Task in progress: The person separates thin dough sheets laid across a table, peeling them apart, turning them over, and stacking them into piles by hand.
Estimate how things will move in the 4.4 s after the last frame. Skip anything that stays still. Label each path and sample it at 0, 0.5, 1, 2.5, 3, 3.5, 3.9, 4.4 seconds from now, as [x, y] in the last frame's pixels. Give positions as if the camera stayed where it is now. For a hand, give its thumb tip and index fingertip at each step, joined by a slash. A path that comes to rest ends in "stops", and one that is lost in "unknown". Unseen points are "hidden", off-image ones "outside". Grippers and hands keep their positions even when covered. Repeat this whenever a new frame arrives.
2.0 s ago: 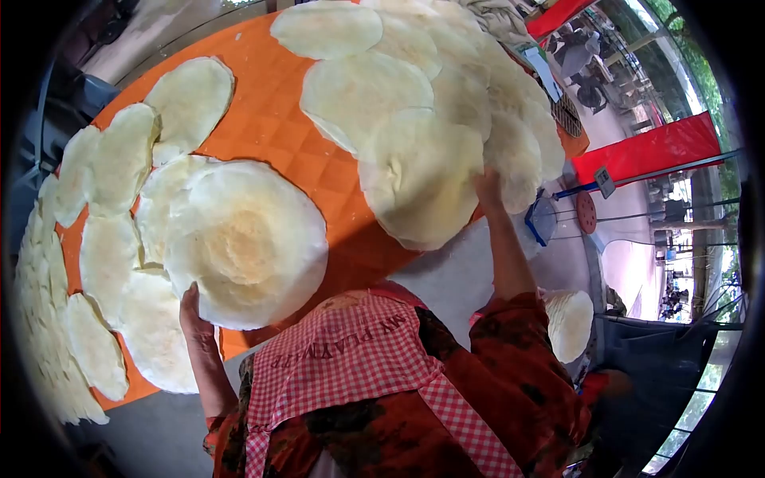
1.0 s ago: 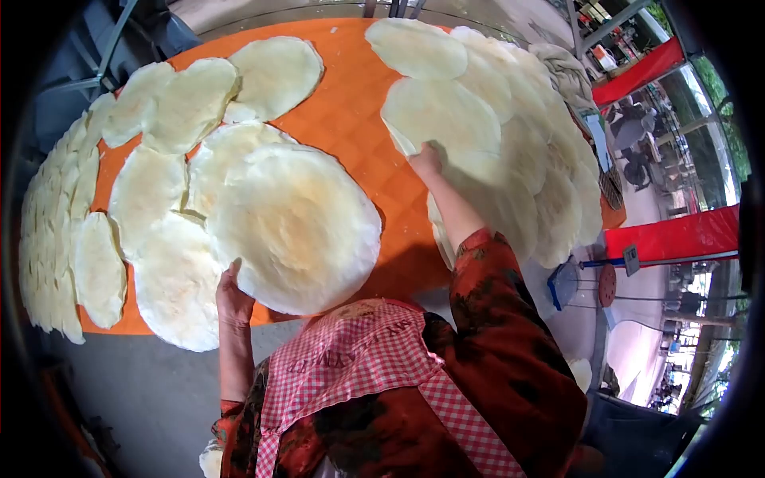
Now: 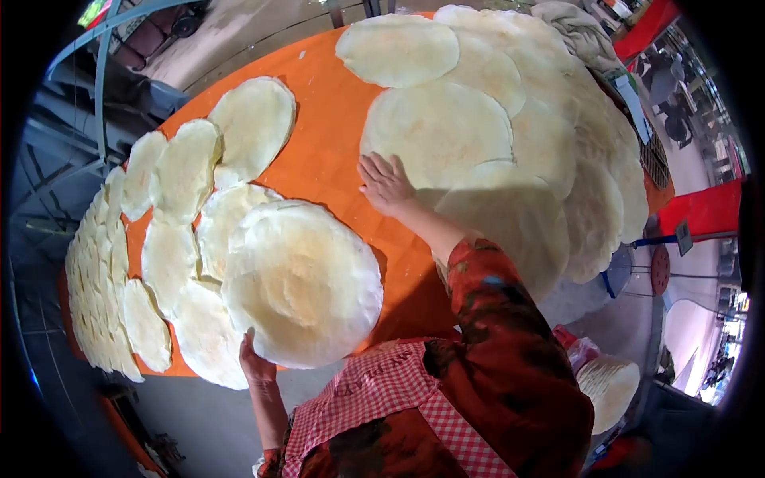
thin round dough sheet: [302, 283] [299, 286] [240, 315] [251, 293] [285, 229] [359, 121] [423, 160] [427, 164]
thin round dough sheet: hidden hidden hidden [284, 289] [272, 277] [259, 263] stops
right hand: [364, 188]/[361, 164] [349, 211]/[354, 181] [259, 352]/[256, 323] [262, 237]/[264, 235] unknown

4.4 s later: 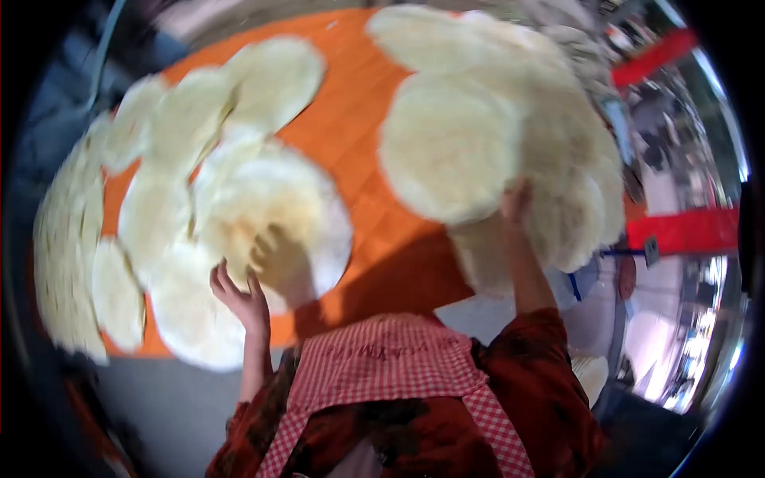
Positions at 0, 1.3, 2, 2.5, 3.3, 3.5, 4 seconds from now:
thin round dough sheet: [451, 146] [431, 156] [431, 156] hidden hidden hidden hidden
thin round dough sheet: [273, 227] [243, 208] [408, 83] [402, 80] hidden hidden hidden
thin round dough sheet: [273, 82] [273, 82] [273, 82] [248, 73] [234, 214] [235, 213] [243, 206]
left hand: [246, 271]/[223, 260] [235, 303]/[245, 292] [285, 290]/[287, 288] [280, 290]/[282, 288] [196, 259]/[219, 239] [193, 259]/[217, 240] [227, 257]/[227, 245]
right hand: [504, 184]/[509, 177] [268, 231]/[259, 233] [357, 98]/[361, 95] [257, 35]/[261, 28] [226, 275]/[230, 243] [232, 260]/[233, 244] [236, 269]/[235, 240]

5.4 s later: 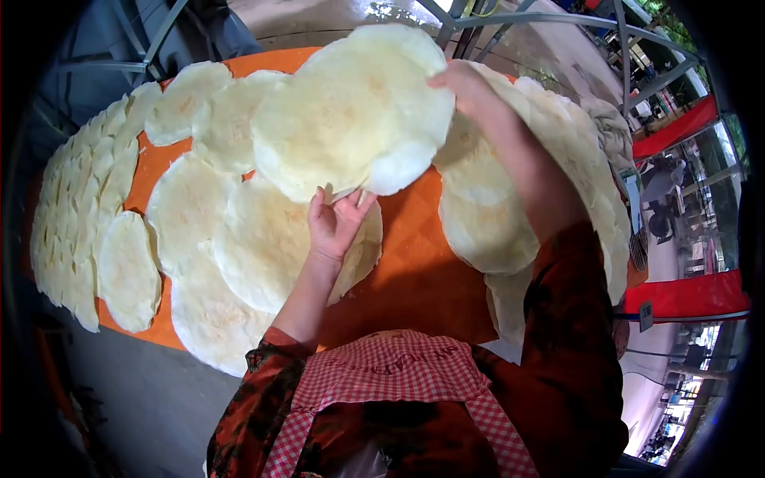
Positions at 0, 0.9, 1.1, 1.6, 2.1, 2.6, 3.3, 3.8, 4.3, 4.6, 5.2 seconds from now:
thin round dough sheet: [353, 114] [426, 94] [447, 109] [440, 138] stops
thin round dough sheet: [293, 243] [293, 243] [293, 243] [293, 243] [296, 230] [349, 187] [419, 239] stops
thin round dough sheet: [312, 233] [312, 233] [312, 233] [312, 233] [312, 233] [312, 233] [312, 233] [304, 221] [275, 249] [277, 257] [277, 256]
left hand: [325, 184]/[344, 177] [383, 130]/[380, 122] [414, 149]/[414, 147] [397, 202]/[393, 194] [262, 299]/[264, 298] [219, 229]/[232, 216] [294, 327]/[292, 323] [278, 328]/[276, 324] [216, 309]/[241, 288] [216, 315]/[247, 294] [248, 321]/[247, 306]
right hand: [425, 78]/[419, 68] [483, 74]/[479, 65] [498, 131]/[499, 120] [398, 199]/[399, 181] [315, 316]/[294, 287] [419, 187]/[414, 185] [356, 285]/[354, 288] [330, 247]/[332, 241] [257, 339]/[254, 320] [262, 328]/[261, 309] [267, 295]/[270, 294]

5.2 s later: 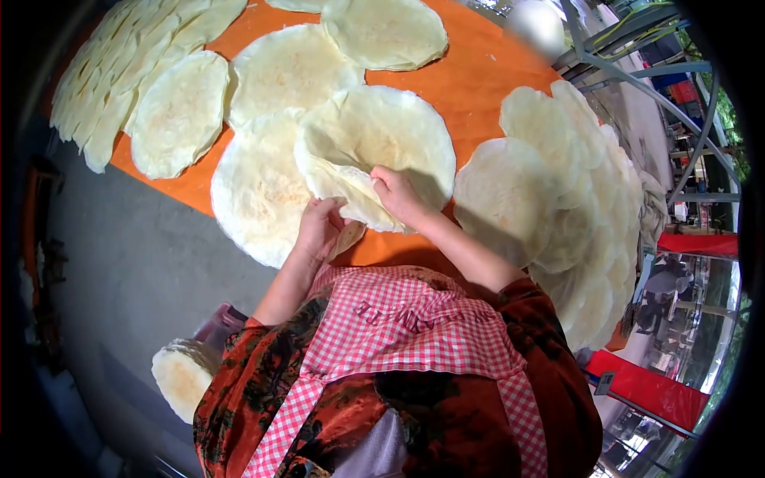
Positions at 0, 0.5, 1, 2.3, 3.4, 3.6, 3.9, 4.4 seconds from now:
thin round dough sheet: [375, 155] [397, 149] [452, 119] hidden hidden hidden hidden hidden
thin round dough sheet: hidden hidden [339, 171] [360, 158] [520, 241] [505, 261] [511, 258] [511, 258]
thin round dough sheet: [267, 191] [267, 191] [267, 191] [267, 191] [267, 191] [267, 191] [293, 186] [328, 147]
left hand: [339, 199]/[342, 184] [356, 193]/[353, 187] [295, 193]/[291, 189] [302, 193]/[313, 189] [240, 240]/[231, 231] [238, 251]/[230, 248] [249, 239]/[255, 235] [238, 229]/[255, 229]
right hand: [375, 181]/[375, 183] [366, 190]/[375, 187] [485, 115]/[482, 118] [344, 215]/[348, 181] [560, 305]/[566, 296] [518, 325]/[523, 324] [382, 281]/[375, 278] [360, 123]/[362, 103]

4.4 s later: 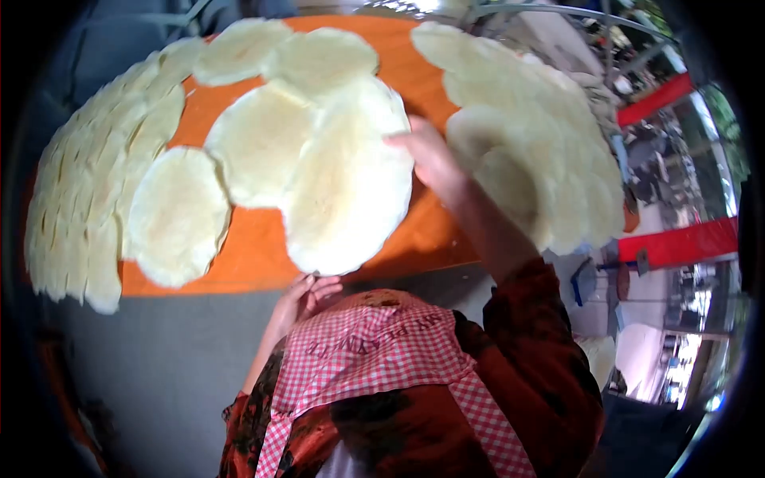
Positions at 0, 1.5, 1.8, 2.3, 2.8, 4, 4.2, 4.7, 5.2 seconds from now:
thin round dough sheet: [348, 177] [442, 106] stops
thin round dough sheet: [323, 60] [276, 21] [282, 162] [283, 162] [288, 161] [393, 30] [406, 24] [394, 37] [394, 37]
thin round dough sheet: hidden hidden hidden hidden hidden [262, 201] [267, 197] [274, 171] [281, 168]
left hand: [313, 277]/[324, 271] [307, 209]/[307, 209] [219, 195]/[249, 178] [247, 194]/[252, 183] [271, 198]/[261, 188] [237, 221]/[236, 215] [234, 219]/[241, 211] [240, 204]/[239, 197] [257, 214]/[248, 208]
right hand: [387, 140]/[377, 126] [271, 23]/[268, 20] [267, 215]/[263, 194] [277, 193]/[274, 183] [288, 188]/[286, 189] [417, 14]/[420, 12] [443, 33]/[443, 33] [261, 223]/[257, 192] [266, 203]/[259, 197]

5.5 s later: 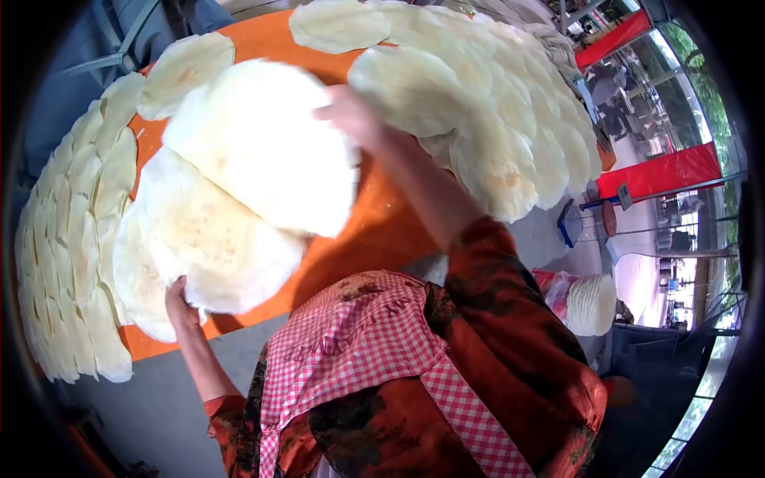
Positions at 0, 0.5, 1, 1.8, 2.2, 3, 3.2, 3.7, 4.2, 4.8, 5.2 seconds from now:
thin round dough sheet: [269, 143] [395, 194] [412, 210] stops
thin round dough sheet: [215, 233] [228, 265] [214, 247] [385, 121] [407, 104] [380, 110] stops
thin round dough sheet: [217, 134] [217, 134] [217, 134] [217, 134] [217, 134] [263, 91] [249, 116] [273, 177] [271, 179] [274, 182] [339, 127]
left hand: [183, 280]/[183, 272] [161, 274]/[167, 263] [149, 207]/[153, 189] [298, 235]/[299, 231] [275, 269]/[274, 260] [214, 228]/[222, 225] [170, 213]/[205, 187] [202, 217]/[226, 204] [212, 222]/[226, 207] [233, 223]/[231, 218] [177, 270]/[172, 264]
right hand: [312, 117]/[308, 114] [449, 173]/[446, 160] [300, 291]/[294, 214] [429, 151]/[429, 147] [467, 133]/[473, 131] [207, 69]/[206, 60] [208, 175]/[202, 170] [237, 231]/[233, 210] [243, 205]/[247, 204] [238, 210]/[239, 205] [389, 95]/[392, 99]

